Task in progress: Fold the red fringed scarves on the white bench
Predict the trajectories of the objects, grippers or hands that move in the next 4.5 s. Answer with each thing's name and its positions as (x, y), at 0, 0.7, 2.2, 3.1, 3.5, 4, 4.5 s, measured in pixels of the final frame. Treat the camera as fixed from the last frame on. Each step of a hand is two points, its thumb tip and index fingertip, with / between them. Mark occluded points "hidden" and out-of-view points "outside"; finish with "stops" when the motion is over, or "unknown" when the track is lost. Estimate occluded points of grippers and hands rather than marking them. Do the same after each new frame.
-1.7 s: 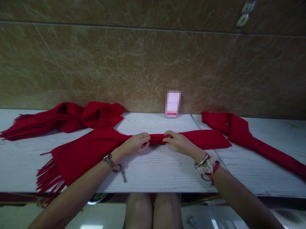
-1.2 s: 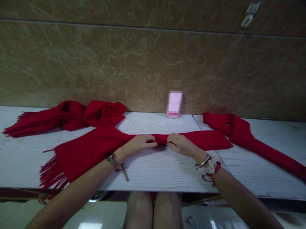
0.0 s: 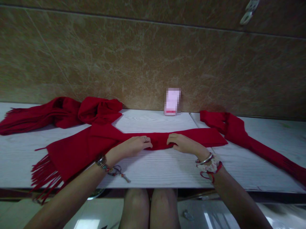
red fringed scarf: (155, 141) (149, 140) (141, 141) (146, 140) (146, 137) (147, 139) (146, 140)
left hand: (144, 146)/(152, 149) (109, 142)/(117, 141) (114, 152)/(118, 148) (136, 149)/(144, 142) (134, 138)/(138, 136) (138, 144)/(141, 144) (129, 144)/(135, 143)
right hand: (174, 144)/(167, 147) (166, 151)/(159, 142) (161, 145)/(158, 145) (159, 147)/(151, 143) (162, 139)/(155, 135) (161, 143)/(154, 143) (163, 141)/(156, 141)

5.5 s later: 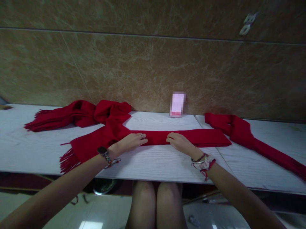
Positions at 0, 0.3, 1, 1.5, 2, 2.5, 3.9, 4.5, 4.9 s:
red fringed scarf: (154, 138) (154, 138) (155, 137) (160, 137) (166, 136) (168, 137) (157, 138) (152, 137) (155, 136)
left hand: (141, 141)/(146, 143) (139, 141)/(148, 142) (139, 141)/(149, 142) (154, 143)/(158, 142) (161, 140)/(165, 142) (159, 140)/(164, 140) (147, 143)/(153, 141) (155, 134)/(153, 135) (161, 131)/(161, 133)
right hand: (168, 140)/(167, 144) (170, 141)/(167, 143) (170, 140)/(166, 142) (170, 140)/(166, 143) (181, 139)/(177, 142) (179, 142)/(181, 143) (168, 145)/(163, 137) (159, 139)/(157, 139) (165, 139)/(160, 135)

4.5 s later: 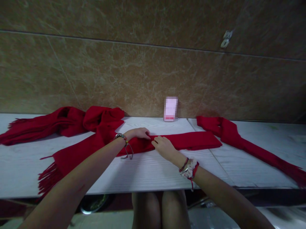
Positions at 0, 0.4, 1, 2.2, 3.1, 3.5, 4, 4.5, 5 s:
red fringed scarf: (147, 143) (150, 142) (174, 126) (186, 144) (186, 144) (169, 140) (160, 147) (151, 151) (150, 145)
left hand: (150, 139)/(148, 141) (156, 136)/(155, 138) (191, 111)/(191, 112) (181, 138)/(195, 139) (187, 148)/(198, 141) (202, 150)/(206, 142) (190, 152)/(194, 141) (135, 165)/(137, 146) (133, 151)/(139, 137)
right hand: (154, 144)/(152, 145) (160, 145)/(155, 141) (198, 122)/(190, 121) (218, 137)/(219, 136) (215, 135)/(213, 130) (211, 133)/(206, 129) (202, 135)/(196, 132) (186, 141)/(181, 134) (185, 141)/(181, 135)

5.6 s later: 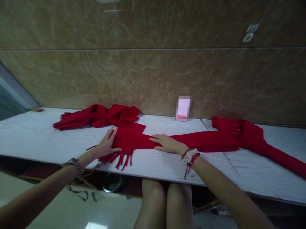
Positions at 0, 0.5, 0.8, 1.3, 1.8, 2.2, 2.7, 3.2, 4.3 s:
red fringed scarf: (148, 142) (151, 140) (152, 137) (147, 138) (148, 138) (155, 138) stops
left hand: (121, 147)/(116, 127) (109, 141)/(110, 130) (115, 135)/(113, 127) (113, 127)/(109, 117) (119, 135)/(121, 124) (152, 144)/(158, 135) (162, 136)/(164, 137) (162, 145)/(166, 144) (163, 144)/(164, 144)
right hand: (154, 148)/(149, 139) (157, 142)/(153, 139) (162, 134)/(161, 137) (162, 136)/(159, 135) (169, 144)/(164, 136) (176, 140)/(170, 138) (184, 137)/(179, 137) (185, 147)/(181, 146) (185, 146)/(183, 145)

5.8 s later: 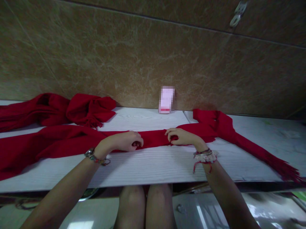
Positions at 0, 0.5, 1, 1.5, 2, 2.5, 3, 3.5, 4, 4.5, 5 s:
red fringed scarf: (134, 138) (128, 136) (128, 136) (127, 136) (133, 142) (127, 140) (121, 142) (121, 141) (119, 142) (118, 142) (122, 141)
left hand: (134, 146)/(140, 150) (151, 152)/(158, 143) (149, 153)/(156, 147) (150, 154)/(158, 146) (144, 139)/(146, 131) (107, 143)/(112, 139) (84, 149)/(92, 148) (73, 147)/(86, 141) (77, 150)/(94, 148) (97, 149)/(107, 140) (104, 146)/(112, 139)
right hand: (172, 142)/(170, 144) (175, 132)/(172, 126) (179, 145)/(175, 126) (164, 139)/(161, 128) (161, 141)/(158, 133) (152, 144)/(147, 136) (140, 143)/(133, 144) (143, 146)/(132, 147) (141, 148)/(132, 150) (139, 149)/(131, 148) (138, 144)/(132, 139)

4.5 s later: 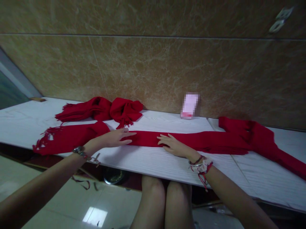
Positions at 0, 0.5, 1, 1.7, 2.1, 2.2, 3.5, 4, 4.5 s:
red fringed scarf: (146, 139) (149, 138) (153, 138) (153, 137) (153, 137) (153, 137) (151, 135) stops
left hand: (131, 141)/(137, 135) (135, 140)/(140, 135) (139, 142)/(150, 140) (141, 138)/(147, 139) (142, 138)/(145, 139) (140, 140)/(144, 139) (125, 133)/(133, 134) (121, 124)/(129, 126) (129, 127)/(134, 129)
right hand: (163, 147)/(156, 146) (163, 143)/(157, 138) (164, 148)/(159, 138) (164, 147)/(159, 140) (166, 142)/(160, 140) (168, 142)/(160, 140) (169, 141)/(163, 140) (169, 139)/(164, 138) (168, 137)/(166, 140)

